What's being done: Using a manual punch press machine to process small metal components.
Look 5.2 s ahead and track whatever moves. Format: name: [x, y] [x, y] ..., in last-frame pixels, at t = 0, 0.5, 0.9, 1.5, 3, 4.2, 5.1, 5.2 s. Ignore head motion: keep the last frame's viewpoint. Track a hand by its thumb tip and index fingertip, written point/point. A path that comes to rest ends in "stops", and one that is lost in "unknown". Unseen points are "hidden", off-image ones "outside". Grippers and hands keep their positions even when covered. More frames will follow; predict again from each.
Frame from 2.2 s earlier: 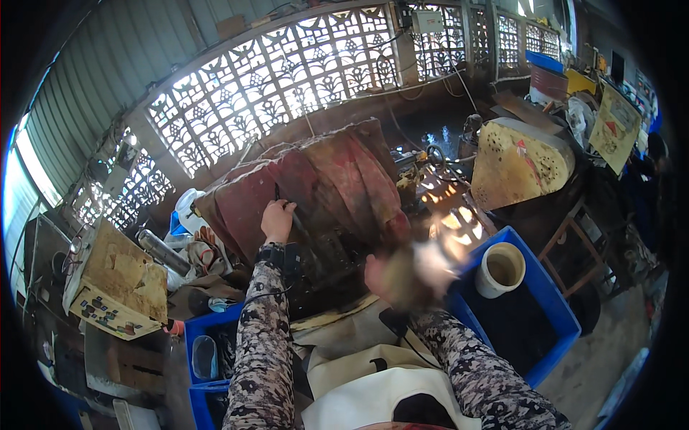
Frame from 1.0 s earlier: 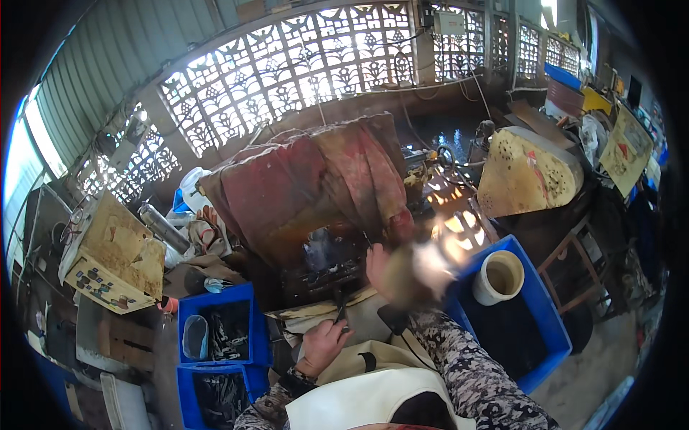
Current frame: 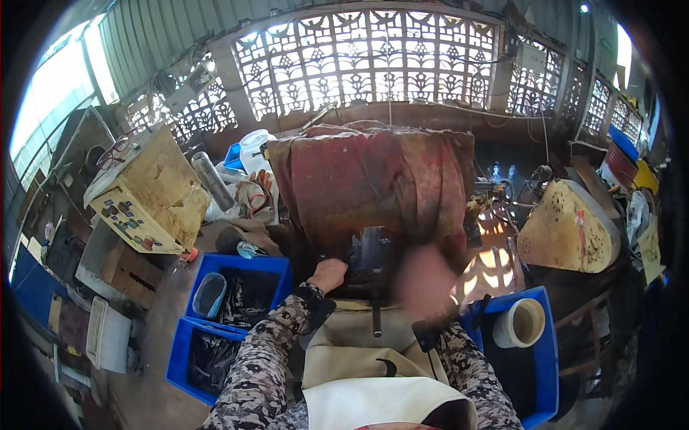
metal clamp lever handle: [377, 317] [377, 317] [377, 317] [377, 317] [377, 317] hidden [376, 204] [375, 207]
bunch of flat metal strips: hidden hidden [413, 239] [428, 245] [424, 252] hidden hidden hidden
left hand: [340, 273]/[341, 273] [343, 276]/[343, 277] [382, 264]/[376, 266] [355, 268]/[358, 245] [354, 269]/[368, 264] [374, 298]/[381, 290] [372, 190]/[373, 178] [370, 196]/[371, 177]
right hand: [418, 264]/[423, 267] [426, 266]/[431, 269] [411, 244]/[405, 247] [424, 259]/[424, 254] [426, 265]/[430, 262] [427, 266]/[429, 263] stops

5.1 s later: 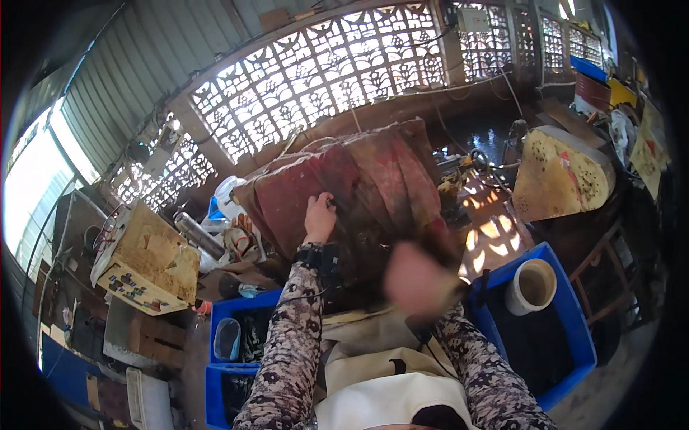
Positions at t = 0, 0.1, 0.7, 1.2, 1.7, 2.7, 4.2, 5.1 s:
left hand: [333, 208]/[330, 197] [332, 213]/[327, 196] [325, 294]/[321, 284] [328, 297]/[324, 291] [328, 298]/[325, 292] [331, 298]/[327, 293] [326, 296]/[325, 289] [262, 402]/[261, 398]
right hand: [406, 265]/[406, 261] [407, 265]/[407, 261] [405, 263]/[408, 262] [406, 267]/[407, 264] [404, 268]/[406, 264] [406, 268]/[408, 264] [406, 267]/[408, 263] [408, 251]/[415, 245]

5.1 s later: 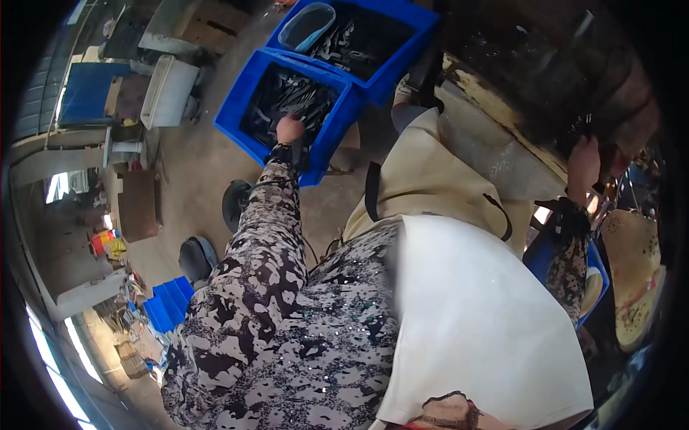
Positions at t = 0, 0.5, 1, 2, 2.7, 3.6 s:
small bunch of dark metal blanks: hidden [305, 108] [288, 77] [509, 48] [502, 55] [496, 54]
left hand: [296, 121]/[298, 115] [314, 117]/[313, 113] [286, 82]/[290, 82] [502, 56]/[499, 50] [498, 56]/[493, 53] [493, 62]/[487, 57]

